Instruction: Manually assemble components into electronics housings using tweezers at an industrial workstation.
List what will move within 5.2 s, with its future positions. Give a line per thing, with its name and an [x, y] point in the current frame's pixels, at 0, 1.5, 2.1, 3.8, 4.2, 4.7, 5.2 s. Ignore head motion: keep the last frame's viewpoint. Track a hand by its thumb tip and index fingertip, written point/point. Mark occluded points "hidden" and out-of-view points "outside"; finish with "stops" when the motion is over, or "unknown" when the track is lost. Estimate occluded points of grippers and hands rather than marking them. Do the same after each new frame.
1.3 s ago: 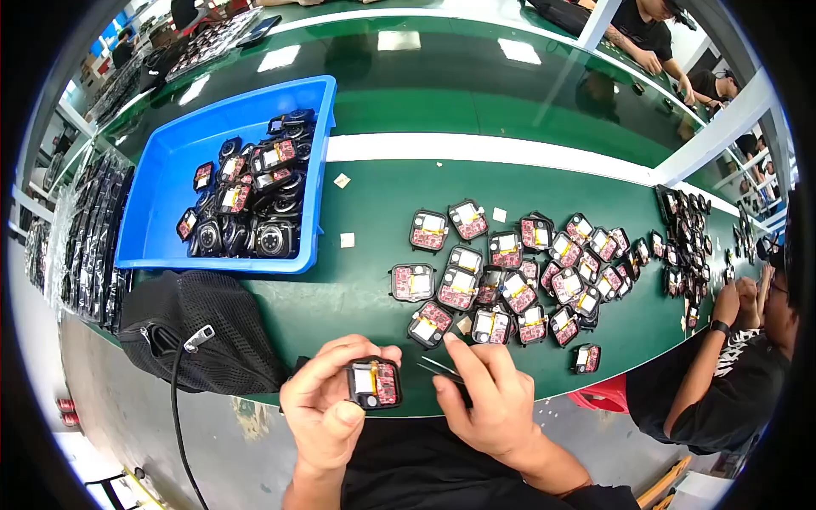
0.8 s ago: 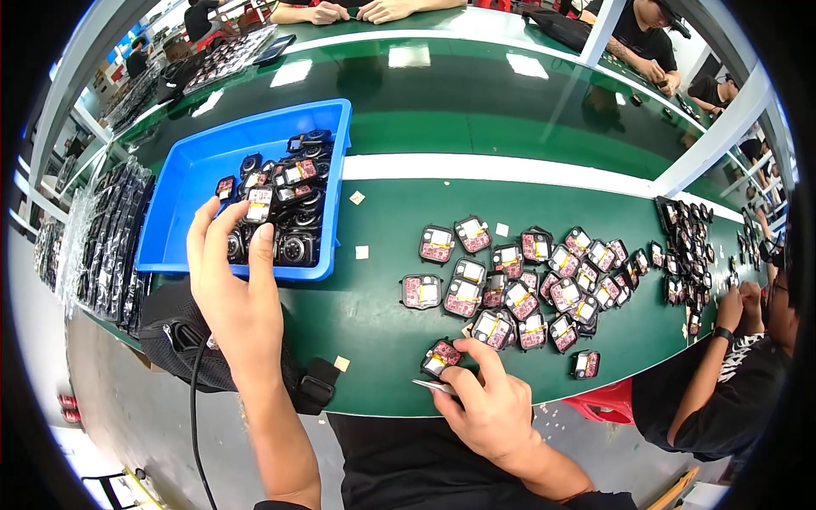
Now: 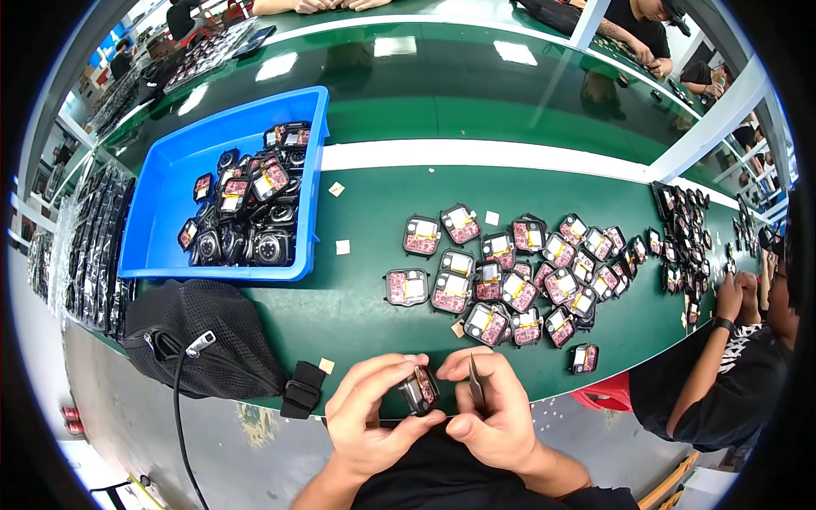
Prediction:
metal tweezers: [477, 385] [430, 380] [430, 379] [478, 408] [459, 380] [438, 373] [439, 375]
black housing with red circuit board: [420, 389] [410, 393] [411, 392] [257, 214] stops
black housing with red circuit board: [486, 323] [486, 323] [486, 323] [445, 383] [408, 380] [411, 384] [413, 387]
left hand: [445, 412]/[409, 362] [429, 419]/[404, 354] [429, 419]/[404, 353] [436, 423]/[410, 341] [419, 418]/[404, 349] [421, 418]/[408, 350] [422, 420]/[412, 352]
right hand: [437, 411]/[447, 395] [441, 390]/[445, 375] [440, 387]/[445, 376] [440, 410]/[475, 381] [431, 397]/[460, 364] [444, 381]/[448, 369] [445, 383]/[449, 370]

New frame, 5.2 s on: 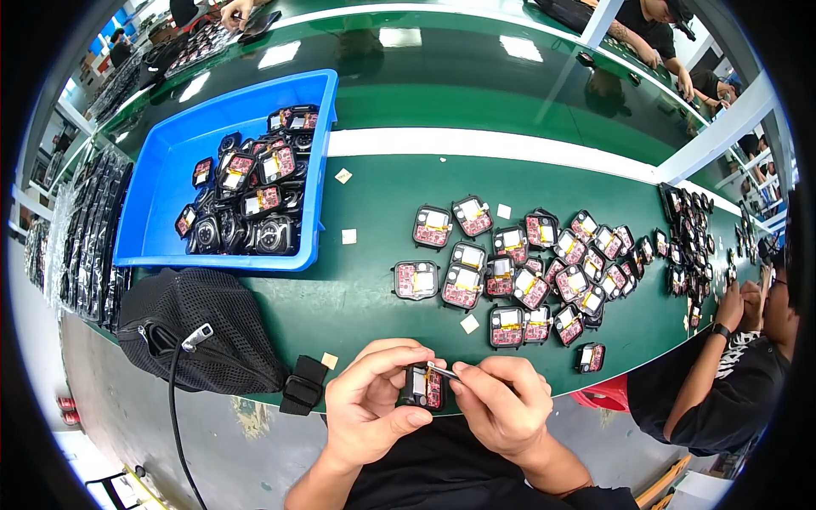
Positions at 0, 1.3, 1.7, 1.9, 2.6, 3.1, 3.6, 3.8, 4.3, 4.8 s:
metal tweezers: [446, 372] [490, 357] [477, 388] [479, 400] [488, 421] [448, 372] [449, 371] [450, 375] [454, 373] [446, 369]
black housing with red circuit board: [425, 386] [282, 304] [235, 240] stops
black housing with red circuit board: [505, 326] [505, 326] [488, 348] [479, 354] [435, 385] [424, 380] stops
left hand: [432, 420]/[420, 348] [307, 347]/[274, 284] [261, 244]/[229, 215] [272, 259]/[244, 228] [439, 418]/[422, 340] [424, 415]/[414, 340] [437, 418]/[422, 345] [433, 417]/[420, 342] [440, 416]/[425, 347] [440, 413]/[422, 341]
right hand: [452, 380]/[458, 368] [480, 370]/[495, 345] [476, 380]/[486, 361] [473, 381]/[485, 366] [437, 422]/[472, 385] [458, 378]/[464, 370] [457, 380]/[462, 364] [458, 385]/[462, 367] [460, 381]/[463, 366] [456, 379]/[460, 361]

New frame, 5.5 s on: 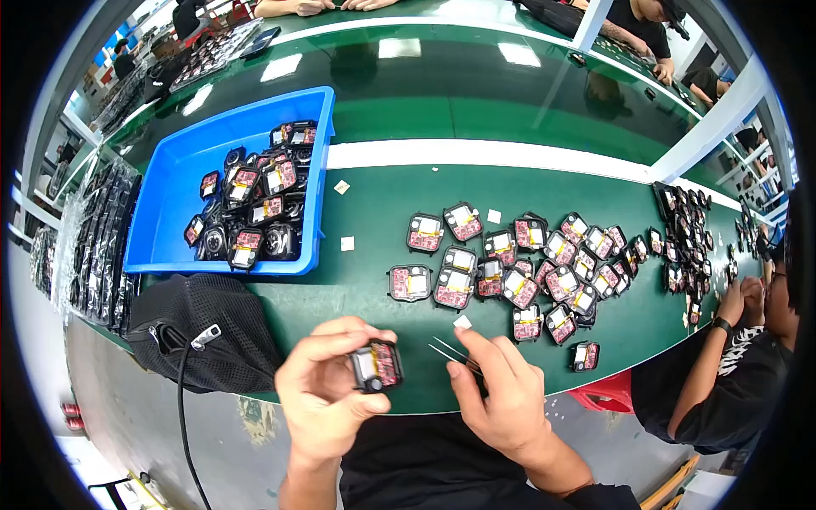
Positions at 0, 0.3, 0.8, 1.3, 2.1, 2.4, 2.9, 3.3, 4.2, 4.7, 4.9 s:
metal tweezers: [456, 357] [438, 339] [455, 392] [456, 371] [443, 366] [444, 364] [437, 363] [418, 339] [437, 411] [458, 358] [448, 362]
black housing with red circuit board: [376, 365] [222, 223] [200, 212] stops
black housing with red circuit board: [453, 288] [449, 302] [435, 350] [410, 369] [406, 368] [407, 369] [393, 365] [225, 250] [207, 233] stops
black housing with red circuit board: [409, 282] [409, 282] [409, 282] [409, 282] [409, 282] [409, 282] [409, 282] [409, 282] [411, 375] [401, 359] [401, 361]
left hand: [390, 412]/[353, 334] [232, 231]/[209, 220] [354, 341]/[333, 318] [410, 397]/[396, 335] [412, 401]/[401, 332] [411, 403]/[403, 334] [400, 398]/[383, 329] [243, 265]/[214, 242] [386, 350]/[412, 333] [384, 377]/[400, 322] [402, 393]/[394, 325]
right hand: [442, 367]/[454, 331] [429, 348]/[448, 307] [434, 379]/[453, 360] [439, 382]/[458, 360] [449, 373]/[455, 360] [450, 374]/[453, 361] [446, 371]/[449, 360] [419, 352]/[424, 311] [432, 387]/[435, 376] [440, 373]/[454, 345] [451, 370]/[456, 350]

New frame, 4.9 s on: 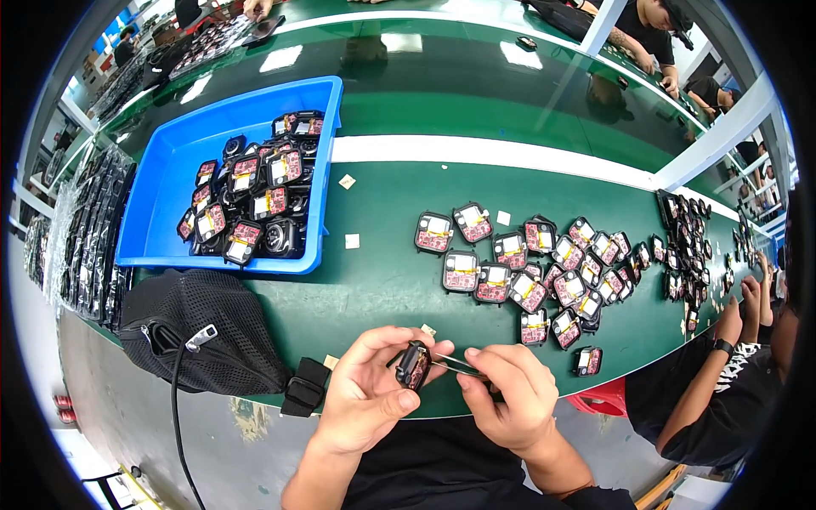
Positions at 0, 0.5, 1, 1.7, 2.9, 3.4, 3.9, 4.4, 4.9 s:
metal tweezers: [459, 366] [443, 362] [446, 361] [448, 364] [522, 359] [512, 378] [504, 417] [480, 382] [448, 366]
black housing with red circuit board: [413, 365] [421, 373] [421, 371] [424, 374] [365, 358] [227, 223] stops
black housing with red circuit board: [533, 328] [533, 328] [533, 328] [533, 328] [533, 328] [510, 348] [457, 384] [420, 377] [430, 379]
left hand: [414, 398]/[405, 327] [426, 408]/[408, 334] [430, 406]/[409, 332] [433, 408]/[409, 337] [394, 396]/[328, 328] [245, 221]/[220, 211] [448, 404]/[424, 329] [422, 403]/[413, 340] [432, 410]/[416, 344]
right hand: [460, 373]/[468, 354] [462, 371]/[463, 357] [468, 373]/[464, 362] [462, 374]/[465, 362] [507, 367]/[527, 339] [498, 376]/[515, 355] [447, 414]/[481, 386] [447, 397]/[464, 363] [459, 376]/[467, 367]

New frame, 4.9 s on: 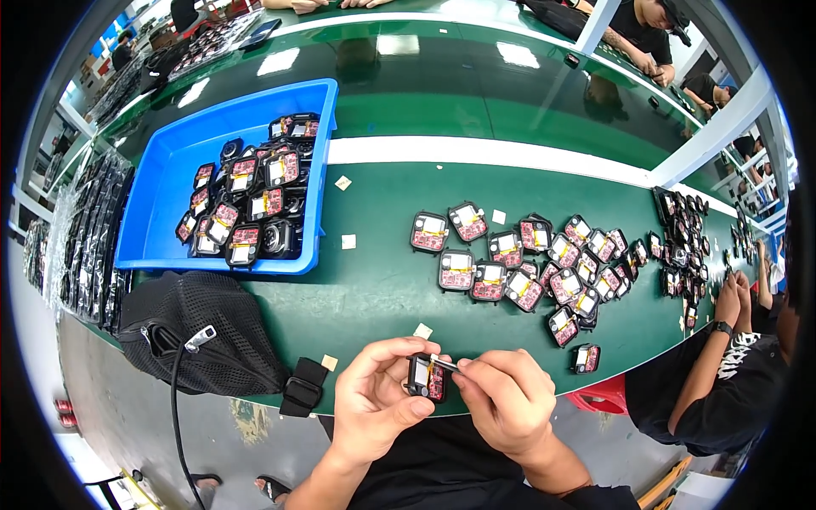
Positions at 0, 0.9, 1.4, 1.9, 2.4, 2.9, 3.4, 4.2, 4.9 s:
metal tweezers: [446, 365] [450, 366] [451, 366] [475, 362] [469, 369] [468, 373] [477, 360] [455, 364] [439, 367]
black housing with red circuit board: [428, 377] [433, 380] [433, 378] [385, 353] [265, 203] hidden hidden hidden hidden
black housing with red circuit board: [488, 282] [488, 282] [488, 282] [488, 282] [488, 282] [488, 282] [488, 282] [467, 306] [445, 350]
left hand: [431, 409]/[414, 342] [437, 409]/[419, 343] [438, 405]/[421, 343] [402, 387]/[358, 318] [275, 208]/[257, 192] [262, 171]/[240, 145] [294, 193]/[289, 159] [299, 202]/[290, 150] [263, 167]/[235, 136]
right hand: [457, 374]/[465, 365] [457, 374]/[465, 364] [459, 375]/[467, 364] [469, 368]/[476, 356] [463, 374]/[472, 362] [461, 379]/[471, 365] [468, 371]/[477, 352] [457, 340]/[477, 311] [443, 371]/[459, 350]

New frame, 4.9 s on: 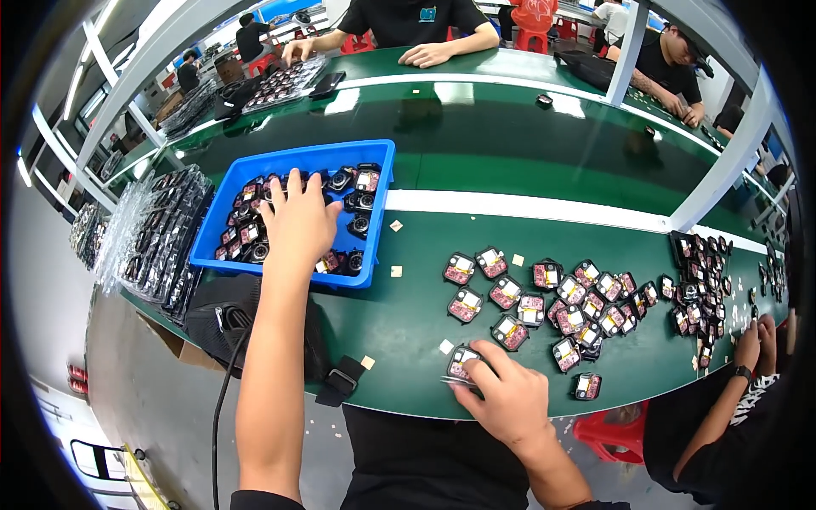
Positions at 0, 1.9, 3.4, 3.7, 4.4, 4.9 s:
metal tweezers: [458, 380] [472, 372] [505, 404] [488, 389] [479, 371] [476, 371]
black housing with red circuit board: [464, 366] [451, 380] [339, 226] stops
black housing with red circuit board: [510, 333] [510, 333] [482, 363] [461, 361] [466, 371] [459, 364]
left hand: [332, 205]/[310, 177] [460, 410]/[453, 350] [464, 383]/[446, 325] [469, 398]/[463, 346] [472, 402]/[467, 352] [464, 401]/[457, 347]
right hand: [460, 385]/[476, 366] [480, 380]/[485, 369] [468, 395]/[501, 370] [466, 396]/[494, 366] [481, 382]/[486, 367] [483, 382]/[491, 365]

